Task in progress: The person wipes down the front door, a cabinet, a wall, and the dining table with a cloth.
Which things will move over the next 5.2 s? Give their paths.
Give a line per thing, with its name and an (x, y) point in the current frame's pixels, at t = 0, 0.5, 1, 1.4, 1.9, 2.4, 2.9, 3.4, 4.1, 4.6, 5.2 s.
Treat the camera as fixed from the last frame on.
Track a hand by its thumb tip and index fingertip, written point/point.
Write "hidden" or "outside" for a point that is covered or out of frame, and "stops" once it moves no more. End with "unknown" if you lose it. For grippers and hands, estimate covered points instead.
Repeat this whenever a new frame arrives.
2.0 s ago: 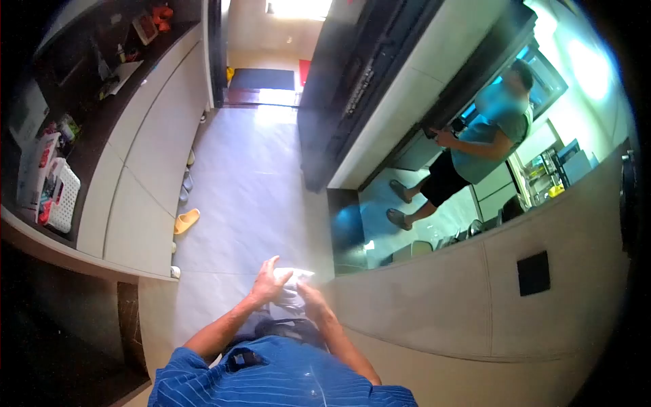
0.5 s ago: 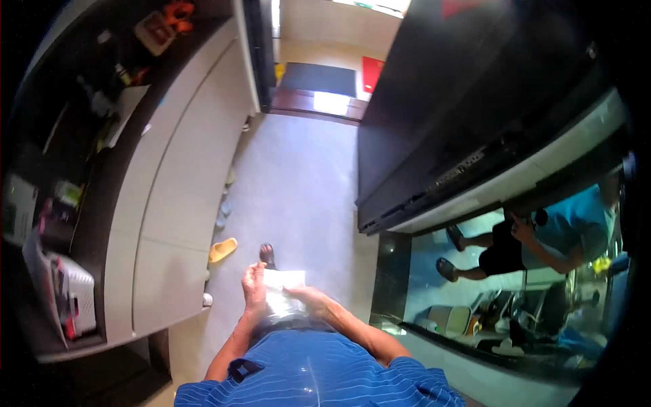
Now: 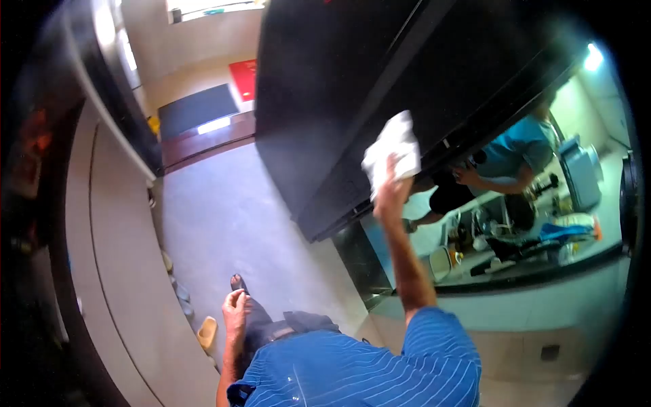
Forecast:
white cloth: (392, 153) (414, 118) (373, 48) outside (338, 58) outside (338, 31) outside outside (277, 56) (325, 53)
left hand: (243, 294)/(243, 291) (195, 208)/(198, 207) (219, 134)/(222, 136) (245, 122)/(249, 125) (252, 91)/(256, 95) (300, 11)/(303, 2) (311, 29)/(318, 16) outside outside (240, 65)/(247, 62) outside
right hand: (391, 159)/(394, 149) (405, 127)/(411, 108) (354, 49)/(387, 47) outside (330, 64)/(333, 51) (331, 5)/outside (319, 36)/(335, 28) outside outside (278, 58)/(275, 51) (316, 57)/(326, 47)

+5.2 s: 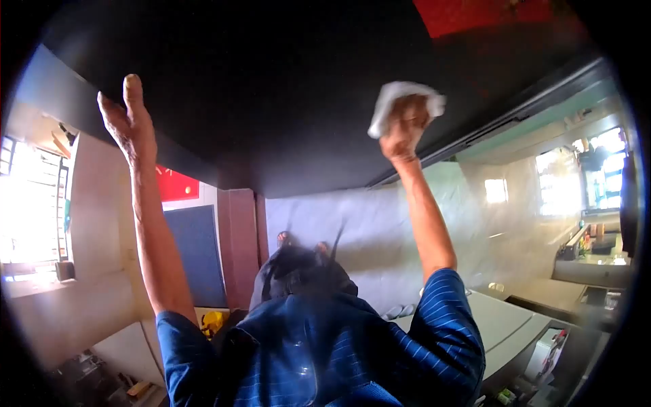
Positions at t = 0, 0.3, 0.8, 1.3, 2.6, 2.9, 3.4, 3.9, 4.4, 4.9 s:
white cloth: (405, 107) (460, 123) (486, 115) (371, 159) hidden hidden hidden hidden hidden hidden
left hand: (130, 82)/(110, 86) (126, 78)/(118, 89) (119, 84)/(110, 99) (128, 79)/(109, 93) (163, 85)/(128, 77) (160, 89)/(120, 82) (171, 95)/(133, 73) (135, 95)/(109, 92) (99, 115)/(93, 116) (93, 113)/(95, 115)
right hand: (381, 117)/(392, 95) (443, 116)/(467, 124) (469, 110)/(492, 111) (390, 142)/(388, 140) unknown

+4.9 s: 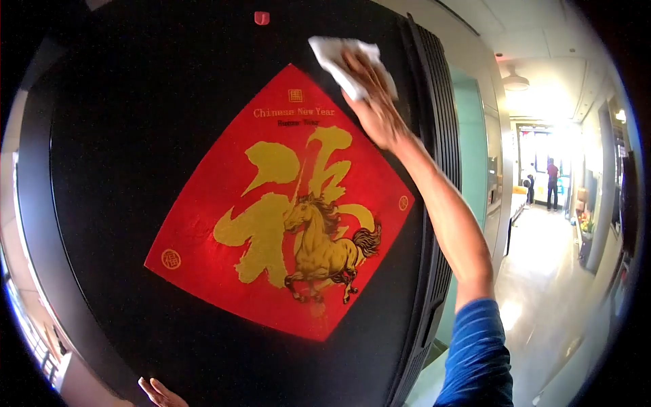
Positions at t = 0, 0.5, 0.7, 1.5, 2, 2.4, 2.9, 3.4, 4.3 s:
white cloth: (351, 66) (400, 85) (321, 88) (121, 176) (80, 176) (82, 100) (176, 372) (150, 360) (98, 355)
left hand: (151, 377)/(146, 377) (151, 377)/(148, 376) (153, 377)/(149, 375) (164, 377)/(152, 369) (163, 377)/(153, 372) (166, 376)/(153, 369) outside unknown
right hand: (345, 92)/(342, 59) (394, 103)/(398, 83) (315, 113)/(306, 83) (120, 211)/(101, 184) (87, 202)/(76, 161) (81, 124)/(80, 89) (185, 387)/(166, 380) (153, 368)/(140, 349) (101, 368)/(93, 358)

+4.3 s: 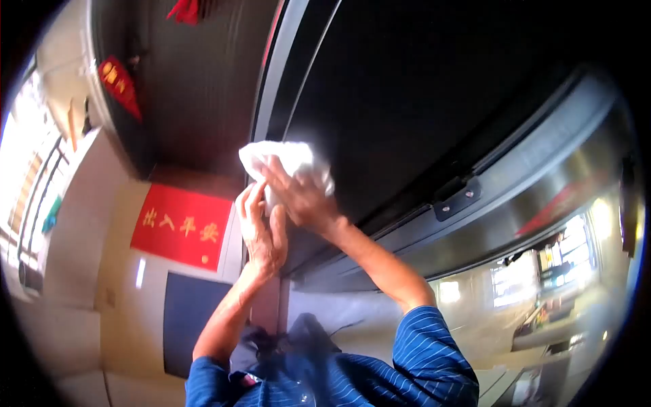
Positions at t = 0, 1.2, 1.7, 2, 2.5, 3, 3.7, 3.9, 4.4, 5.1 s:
white cloth: (285, 168) (533, 96) (522, 119) (367, 224) (373, 193) (280, 249) (267, 260) (283, 269) (270, 270) (270, 316)
left hand: (279, 208)/(260, 183) (522, 157)/(539, 100) (487, 170)/(506, 117) (337, 259)/(357, 236) (309, 171)/(291, 109) (309, 175)/(303, 111) (293, 207)/(295, 174) (284, 219)/(293, 192) (276, 244)/(289, 229) (264, 318)/(281, 311)
right hand: (281, 193)/(267, 173) (469, 81)/(516, 82) (463, 103)/(507, 94) (332, 223)/(358, 216) (350, 185)/(379, 177) (281, 242)/(294, 248) (261, 252)/(267, 258) (285, 262)/(288, 265) (271, 265)/(274, 265) (273, 328)/(278, 320)

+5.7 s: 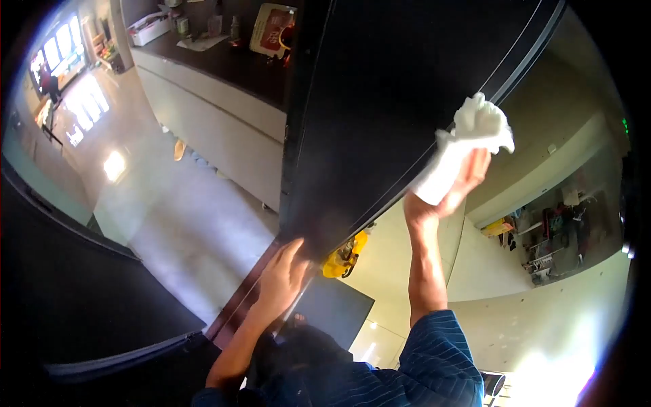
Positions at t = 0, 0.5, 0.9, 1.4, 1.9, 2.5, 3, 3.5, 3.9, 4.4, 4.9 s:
white cloth: (468, 140) (337, 31) outside (448, 122) (477, 126) (382, 117) (315, 142) (397, 149) (343, 169) (415, 181) (363, 225)
left hand: (305, 264)/(299, 241) (324, 86)/(323, 43) (488, 51)/(499, 3) (441, 174)/(459, 140) (459, 172)/(484, 135) (353, 158)/(379, 125) (320, 168)/(305, 136) (391, 189)/(396, 150) (345, 197)/(340, 165) (398, 220)/(412, 194) (357, 250)/(356, 235)
right hand: (434, 154)/(454, 138) (317, 82)/(312, 46) (447, 30)/(461, 1) (399, 148)/(419, 124) (417, 157)/(435, 149) (334, 141)/(354, 118) (311, 181)/(307, 161) (360, 185)/(369, 158) (332, 198)/(331, 176) (370, 189)/(387, 179) (329, 234)/(334, 229)

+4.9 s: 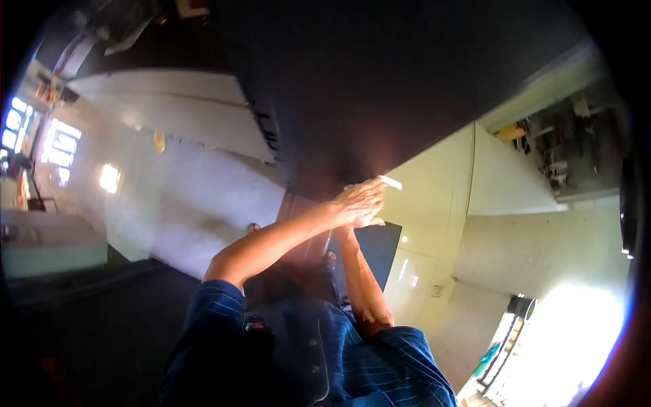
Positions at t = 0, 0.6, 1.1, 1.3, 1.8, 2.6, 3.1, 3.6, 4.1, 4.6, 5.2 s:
white cloth: (380, 184) (302, 173) (259, 147) (260, 145) (282, 165) (391, 180) (388, 182) (386, 181) (370, 163) (313, 196) (168, 182)
left hand: (380, 221)/(375, 202) (299, 193)/(302, 171) (247, 159)/(244, 152) (259, 153)/(263, 151) (292, 178)/(298, 172) (389, 201)/(380, 183) (387, 210)/(377, 182) (383, 214)/(375, 186) (310, 225)/(308, 217) (275, 255)/(276, 250) (157, 216)/(162, 212)
right hand: (344, 200)/(347, 190) (284, 185)/(284, 180) (245, 166)/(249, 148) (264, 174)/(261, 155) (305, 191)/(301, 183) (382, 191)/(397, 182) (373, 179)/(393, 165) (378, 186)/(378, 181) (348, 174)/(356, 154) (311, 206)/(309, 196) (164, 189)/(168, 190)

